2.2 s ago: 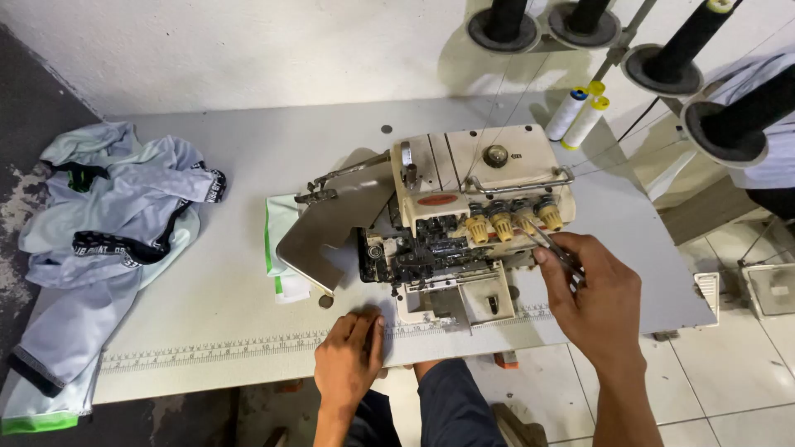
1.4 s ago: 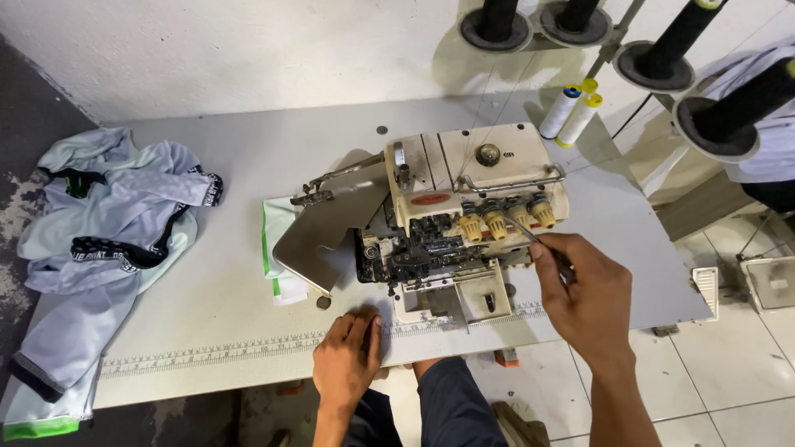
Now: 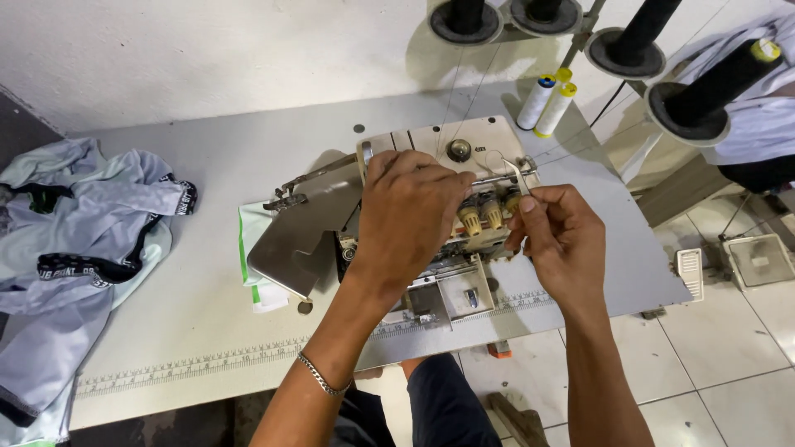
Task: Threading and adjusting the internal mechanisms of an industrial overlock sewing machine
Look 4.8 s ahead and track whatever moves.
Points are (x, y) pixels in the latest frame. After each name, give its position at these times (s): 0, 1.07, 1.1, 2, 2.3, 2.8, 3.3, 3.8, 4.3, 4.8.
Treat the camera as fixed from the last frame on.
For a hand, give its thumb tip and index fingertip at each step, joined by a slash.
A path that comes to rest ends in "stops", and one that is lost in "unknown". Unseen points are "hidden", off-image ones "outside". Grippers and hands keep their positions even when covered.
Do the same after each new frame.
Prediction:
curved metal tweezers: (524, 189) (521, 192) (521, 192) (521, 196) (522, 200) (523, 208) (526, 218) (514, 219) (508, 215) (506, 215)
left hand: (463, 187)/(469, 184) (477, 197)/(478, 176) (477, 197)/(478, 175) (486, 191)/(483, 177) (482, 189)/(482, 177) (477, 198)/(479, 167) (449, 208)/(441, 175) (435, 218)/(432, 202) (429, 224)/(425, 207) (466, 264)/(467, 253)
right hand: (528, 200)/(524, 201) (523, 204)/(516, 207) (523, 204)/(515, 207) (524, 207)/(517, 210) (524, 209)/(516, 211) (523, 220)/(518, 217) (521, 225)/(524, 225) (514, 228)/(512, 232) (509, 224)/(507, 227) (511, 225)/(504, 232)

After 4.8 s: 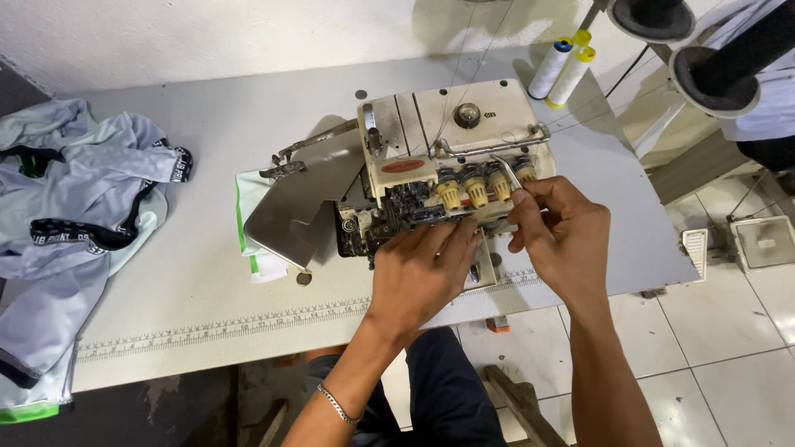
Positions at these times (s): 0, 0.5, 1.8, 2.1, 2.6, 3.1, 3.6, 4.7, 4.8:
curved metal tweezers: (517, 186) (518, 188) (518, 194) (514, 194) (518, 238) (523, 283) (549, 218) (542, 225) (537, 221)
left hand: (473, 236)/(474, 225) (466, 220)/(470, 207) (458, 216)/(461, 195) (456, 216)/(460, 195) (462, 217)/(466, 196) (480, 223)/(478, 226) (501, 261)/(505, 258) (513, 308)/(514, 297) (520, 304)/(520, 299)
right hand: (522, 197)/(514, 204) (524, 200)/(516, 206) (524, 208)/(517, 214) (521, 206)/(513, 213) (525, 247)/(515, 256) (534, 293)/(524, 295) (507, 217)/(508, 221) (505, 228)/(507, 225) (492, 225)/(508, 223)

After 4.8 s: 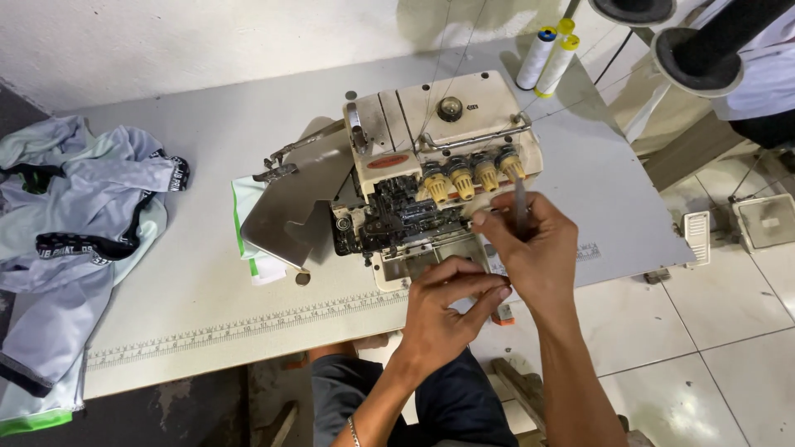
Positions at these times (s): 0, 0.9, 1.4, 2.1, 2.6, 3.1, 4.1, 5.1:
curved metal tweezers: (520, 206) (555, 190) (565, 197) (501, 200) (497, 202) (475, 229) (463, 269) (563, 214)
left hand: (506, 288)/(506, 283) (498, 156)/(469, 179) (505, 178)/(497, 180) (478, 138)/(494, 133) (478, 138)/(488, 150) (472, 151)/(480, 151) (424, 251)/(419, 241) (446, 264)/(453, 264)
right hand: (477, 213)/(493, 210) (511, 186)/(518, 178) (523, 183)/(530, 183) (493, 197)/(490, 194) (487, 199)/(482, 197) (451, 223)/(447, 231) (436, 264)/(434, 260) (535, 186)/(531, 193)

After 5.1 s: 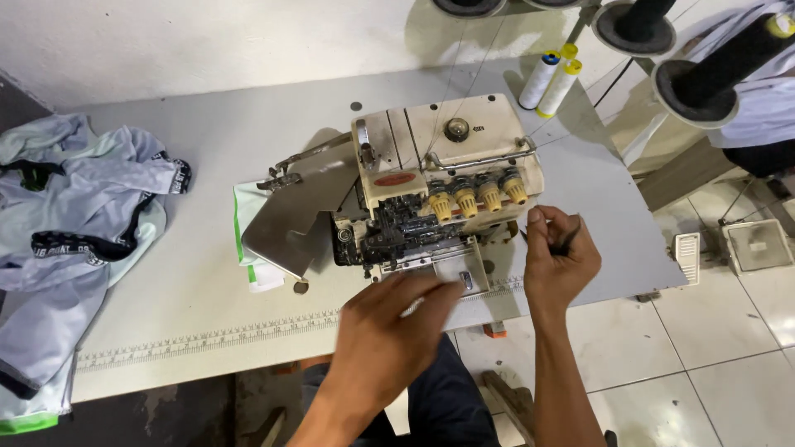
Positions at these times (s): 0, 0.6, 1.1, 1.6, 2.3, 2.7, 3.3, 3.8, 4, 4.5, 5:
curved metal tweezers: (565, 240) (610, 216) (552, 267) (510, 268) (517, 266) (561, 240) (541, 191) stops
left hand: (452, 287)/(459, 289) (488, 282)/(517, 252) (468, 233)/(495, 212) (453, 217)/(494, 210) (446, 209)/(494, 207) (423, 313)/(432, 308) (372, 306)/(378, 303) stops
right hand: (538, 211)/(534, 216) (537, 200)/(538, 200) (542, 279)/(541, 247) (519, 283)/(505, 267) (526, 281)/(513, 271) (552, 232)/(540, 224) (545, 201)/(542, 193) (548, 198)/(544, 193) (551, 200)/(545, 198) stops

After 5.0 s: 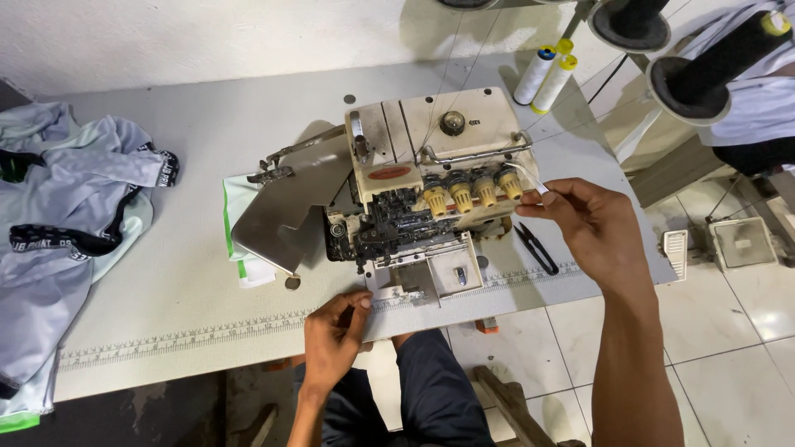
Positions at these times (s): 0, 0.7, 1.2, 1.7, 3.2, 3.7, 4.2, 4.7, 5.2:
curved metal tweezers: (540, 187) (541, 191) (535, 193) (541, 203) (473, 299) (524, 209) (508, 208) (499, 214) (497, 215)
left hand: (367, 302)/(373, 299) (366, 305)/(372, 299) (367, 305)/(373, 300) (367, 305)/(373, 298) (431, 250)/(435, 241) (423, 254)/(423, 246) (588, 146)/(548, 94) (561, 100)/(529, 132) (557, 101)/(515, 127)
right hand: (543, 194)/(536, 195) (547, 201)/(539, 204) (541, 201)/(531, 210) (552, 213)/(537, 221) (482, 313)/(465, 299) (489, 203)/(488, 204) (470, 205)/(483, 214) (469, 206)/(474, 214) (460, 212)/(463, 216)

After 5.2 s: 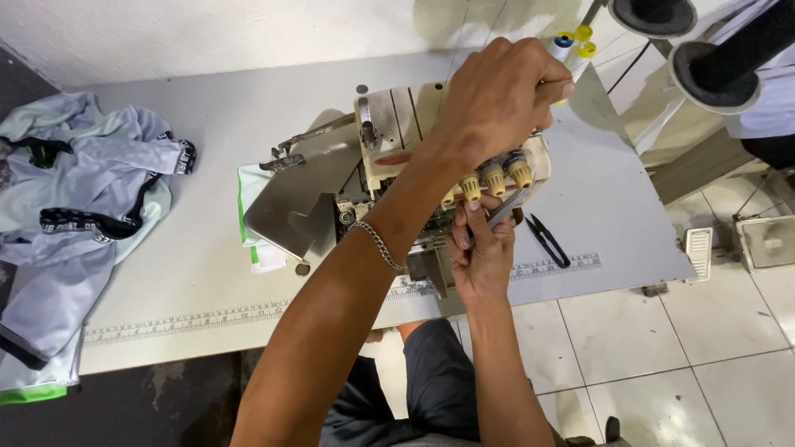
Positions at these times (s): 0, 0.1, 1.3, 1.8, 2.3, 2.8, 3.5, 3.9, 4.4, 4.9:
curved metal tweezers: (508, 205) (508, 206) (514, 254) (579, 219) (572, 215) (568, 215) (568, 239) (521, 274) (504, 278) (516, 272)
left hand: (572, 87)/(527, 114) (565, 91)/(526, 119) (425, 271)/(464, 251) (413, 289)/(447, 279) (433, 297)/(455, 273) (435, 287)/(469, 266) (473, 273)/(476, 262) (475, 280)/(482, 269) (481, 282)/(481, 272) (482, 283)/(477, 245)
right hand: (470, 202)/(473, 206) (467, 203)/(476, 207) (469, 258)/(484, 251) (579, 230)/(584, 220) (554, 234)/(560, 227) (568, 231)/(571, 217) (576, 243)/(572, 231) (523, 286)/(525, 266) (509, 284)/(504, 270) (517, 274)/(515, 267)

